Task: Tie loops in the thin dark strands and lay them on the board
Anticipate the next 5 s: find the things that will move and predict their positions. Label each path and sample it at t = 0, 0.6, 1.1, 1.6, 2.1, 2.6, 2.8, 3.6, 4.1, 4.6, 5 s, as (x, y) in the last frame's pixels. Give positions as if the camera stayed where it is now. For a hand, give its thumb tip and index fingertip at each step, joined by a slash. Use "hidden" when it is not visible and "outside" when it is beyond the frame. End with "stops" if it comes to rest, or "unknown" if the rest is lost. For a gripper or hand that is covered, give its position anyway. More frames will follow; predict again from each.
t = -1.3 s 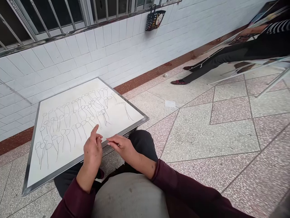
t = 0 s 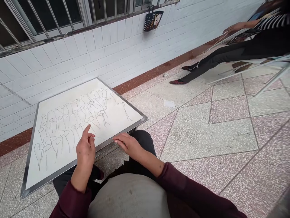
thin dark strand: (105, 138) (103, 138) (105, 129) (106, 138) (105, 141) stops
left hand: (90, 137)/(89, 126) (99, 136)/(97, 125) (101, 136)/(97, 128) (105, 137)/(105, 132) (103, 137)/(103, 134) (103, 138)/(103, 134) (103, 138)/(103, 135) (103, 139)/(102, 136) (99, 138)/(99, 135) (101, 140)/(101, 137) (101, 140)/(100, 137)
right hand: (115, 141)/(112, 139) (110, 138)/(106, 138) (110, 136)/(109, 136) (107, 140)/(106, 142) (105, 143)/(105, 146) (106, 145)/(106, 148) (106, 144)/(106, 148) (106, 144)/(105, 149) (107, 146)/(106, 149) (107, 146)/(106, 151) (106, 145)/(105, 148)

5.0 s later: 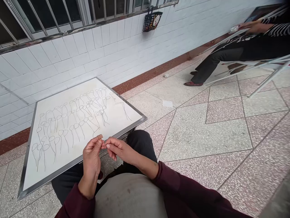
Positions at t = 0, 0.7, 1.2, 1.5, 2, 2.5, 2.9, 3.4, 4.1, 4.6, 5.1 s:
left hand: (101, 140)/(100, 137) (101, 140)/(101, 137) (101, 141)/(102, 140) (102, 141)/(103, 140) (95, 139)/(95, 137) (99, 141)/(99, 138) (99, 141)/(99, 138) (99, 141)/(100, 140) (98, 141)/(100, 142) (96, 141)/(97, 138) (98, 142)/(100, 140)

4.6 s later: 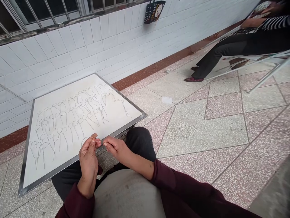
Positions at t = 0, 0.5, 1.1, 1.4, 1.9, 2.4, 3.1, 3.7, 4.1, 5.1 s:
left hand: (95, 139)/(96, 136) (98, 139)/(99, 138) (92, 139)/(92, 135) (98, 140)/(96, 136) (96, 139)/(95, 136) (98, 139)/(95, 134) (98, 139)/(98, 136) (100, 140)/(98, 137) (100, 140)/(100, 141) (100, 142)/(99, 141)

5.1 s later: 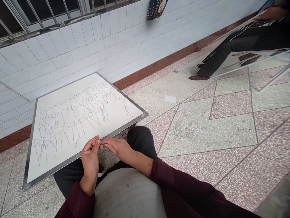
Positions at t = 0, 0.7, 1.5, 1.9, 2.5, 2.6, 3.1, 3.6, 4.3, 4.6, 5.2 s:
thin dark strand: (100, 142) (99, 142) (102, 141) (97, 137) (101, 125) (101, 126) (99, 131) (100, 133) (102, 130) (102, 131) (105, 129)
left hand: (100, 140)/(99, 140) (91, 140)/(89, 136) (91, 141)/(89, 134) (106, 145)/(107, 142) (104, 146)/(104, 140) (91, 139)/(89, 132) (93, 136)/(94, 129) (94, 138)/(99, 129) (98, 135)/(98, 123) (97, 136)/(101, 124) (89, 138)/(92, 126)
right hand: (106, 144)/(102, 144) (109, 143)/(105, 145) (114, 139)/(110, 140) (98, 137)/(97, 134) (103, 125)/(102, 125) (104, 126)/(102, 127) (102, 132)/(101, 134) (105, 133)/(101, 135) (107, 129)/(103, 130) (106, 131)/(102, 132) (110, 128)/(107, 129)

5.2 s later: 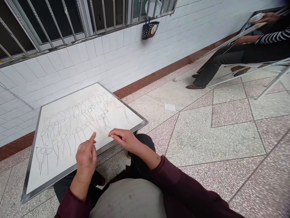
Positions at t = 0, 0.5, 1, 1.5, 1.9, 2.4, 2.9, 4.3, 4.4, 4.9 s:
thin dark strand: (107, 136) (105, 140) (107, 141) (115, 132) (122, 119) (119, 114) (124, 112) stops
thin dark strand: hidden hidden hidden hidden hidden hidden hidden (111, 117) (112, 118) (113, 129)
left hand: (92, 145)/(95, 133) (99, 142)/(97, 132) (94, 139)/(91, 130) (91, 139)/(87, 132) (87, 148)/(86, 143) (86, 149)/(84, 144) (87, 150)/(86, 146) (88, 150)/(87, 146) (88, 150)/(88, 146) (89, 145)/(86, 142)
right hand: (112, 135)/(109, 137) (109, 137)/(104, 137) (111, 142)/(109, 143) (116, 133)/(115, 134) (122, 120)/(123, 121) (119, 113)/(118, 114) (124, 110)/(123, 111) (115, 122)/(114, 122) (115, 122)/(115, 122) (113, 129)/(115, 131)

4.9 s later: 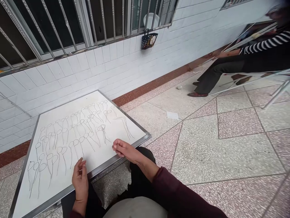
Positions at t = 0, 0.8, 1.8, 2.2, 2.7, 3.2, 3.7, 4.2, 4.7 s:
thin dark strand: (113, 144) (102, 170) (107, 167) (107, 169) (104, 168) (102, 171) (104, 170) (105, 170) (110, 170)
left hand: (85, 162)/(83, 157) (97, 159)/(91, 150) (106, 172)/(100, 157) (102, 171)/(98, 159) (101, 172)/(99, 158) (99, 173)/(97, 158) (100, 171)/(98, 159) (102, 172)/(101, 160) (107, 175)/(107, 163)
right hand: (113, 145)/(115, 146) (108, 174)/(106, 177) (107, 161)/(106, 163) (107, 161)/(108, 163) (107, 162)/(104, 163) (106, 164)/(102, 167) (106, 165)/(103, 167) (106, 167)/(104, 168) (112, 167)/(111, 168)

